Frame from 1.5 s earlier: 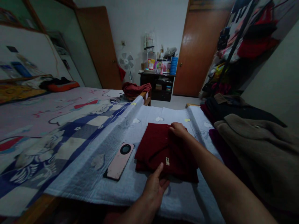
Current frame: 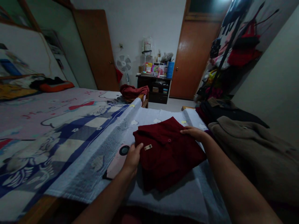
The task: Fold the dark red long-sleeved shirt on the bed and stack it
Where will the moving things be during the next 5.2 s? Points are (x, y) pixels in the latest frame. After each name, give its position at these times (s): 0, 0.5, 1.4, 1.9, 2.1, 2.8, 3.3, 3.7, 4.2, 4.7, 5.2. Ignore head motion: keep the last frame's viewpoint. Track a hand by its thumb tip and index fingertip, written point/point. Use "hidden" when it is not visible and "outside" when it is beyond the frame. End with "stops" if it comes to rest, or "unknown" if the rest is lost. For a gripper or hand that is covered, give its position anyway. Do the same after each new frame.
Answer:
dark red long-sleeved shirt: (167, 151) (161, 153) (162, 158) stops
left hand: (144, 144)/(144, 141) (149, 129)/(151, 129) (160, 148)/(157, 144) (154, 147)/(156, 145) (153, 140)/(155, 139) (161, 143)/(159, 143) (163, 138)/(162, 139) (164, 140)/(163, 142) (154, 150)/(156, 148) (156, 141)/(156, 140) (157, 141)/(161, 138)
right hand: (180, 133)/(179, 132) (185, 153)/(184, 149) (169, 152)/(168, 142) (165, 156)/(166, 144) (166, 156)/(166, 144) (165, 157)/(164, 147) (165, 157)/(165, 146) (165, 157)/(166, 145) (166, 154)/(165, 147) (165, 143)/(165, 137) (160, 149)/(157, 146)

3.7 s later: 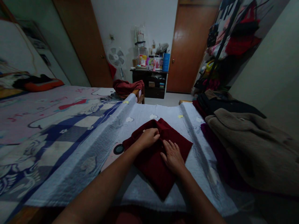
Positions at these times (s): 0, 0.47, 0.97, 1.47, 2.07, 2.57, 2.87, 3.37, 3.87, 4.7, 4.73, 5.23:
left hand: (159, 136)/(158, 138) (150, 147)/(152, 145) (151, 137)/(152, 137) (152, 137)/(157, 135) (157, 146)/(161, 141) (158, 153)/(161, 146) (160, 165)/(160, 152) (158, 168)/(161, 155) (149, 167)/(153, 160) (138, 166)/(136, 159) (138, 166)/(137, 159) (146, 160)/(139, 148)
right hand: (162, 153)/(162, 141) (162, 151)/(161, 143) (161, 139)/(161, 133) (156, 146)/(153, 143) (164, 145)/(160, 137) (161, 147)/(158, 140) (165, 139)/(161, 136) (160, 143)/(160, 135) (162, 141)/(161, 136) (172, 131)/(173, 133) stops

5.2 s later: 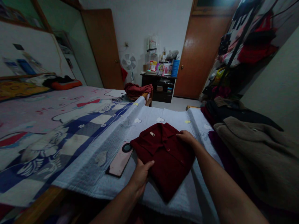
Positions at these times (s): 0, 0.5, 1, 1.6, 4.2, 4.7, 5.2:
dark red long-sleeved shirt: (164, 157) (163, 155) (163, 156) (164, 158) outside outside outside
left hand: (152, 160)/(146, 149) (154, 155)/(154, 151) (151, 150)/(152, 148) (152, 159)/(142, 145) outside (281, 153)/(267, 142) (276, 153)/(264, 143)
right hand: (177, 135)/(178, 138) (177, 137)/(177, 137) (177, 139)/(176, 138) (179, 142)/(175, 138) (295, 138)/(294, 132) (275, 142)/(272, 139) (269, 144)/(266, 140)

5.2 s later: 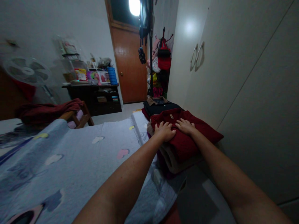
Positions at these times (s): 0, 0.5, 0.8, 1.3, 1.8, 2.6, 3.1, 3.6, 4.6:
left hand: (176, 130)/(172, 125) (157, 140)/(154, 129) (121, 164)/(122, 153) (92, 175)/(90, 168) stops
right hand: (176, 124)/(176, 122) (178, 121)/(180, 116) (167, 116)/(167, 112) (120, 166)/(121, 159) (119, 166)/(121, 159) (120, 166)/(122, 158) (120, 166)/(122, 159) (120, 166)/(122, 158) (166, 129)/(169, 120)

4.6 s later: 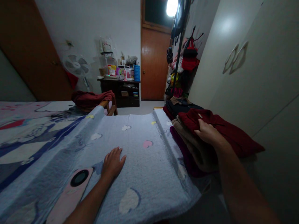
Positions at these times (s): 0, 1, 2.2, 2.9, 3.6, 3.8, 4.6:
dark red long-sleeved shirt: (221, 131) (168, 138) (133, 154) (130, 149) (126, 149) (128, 151) (133, 156)
left hand: (124, 156)/(121, 149) (121, 151)/(124, 151) (101, 150)/(99, 147) (100, 150)/(98, 146) (100, 180)/(112, 173) (108, 184)/(120, 180) (122, 136)/(119, 126)
right hand: (196, 130)/(198, 121) (129, 161)/(125, 162) (154, 143)/(157, 136) (146, 137)/(144, 133) (150, 131)/(152, 131) (141, 137)/(143, 130) (142, 138)/(150, 127)

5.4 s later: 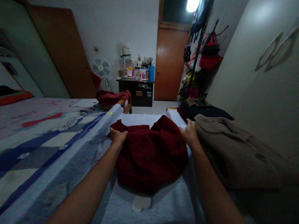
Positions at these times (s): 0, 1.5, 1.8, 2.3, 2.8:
dark red long-sleeved shirt: (149, 152) (142, 182) stops
gray-brown fleece coat: (238, 151) (206, 157) (180, 135) (174, 148) (175, 150)
left hand: (128, 131)/(116, 123) (165, 136)/(166, 130) (136, 114)/(132, 106) (120, 143)/(117, 136) (133, 142)/(130, 125)
right hand: (181, 127)/(185, 119) (151, 176)/(148, 164) (199, 159)/(195, 149) (199, 159)/(200, 154) (199, 164)/(196, 137)

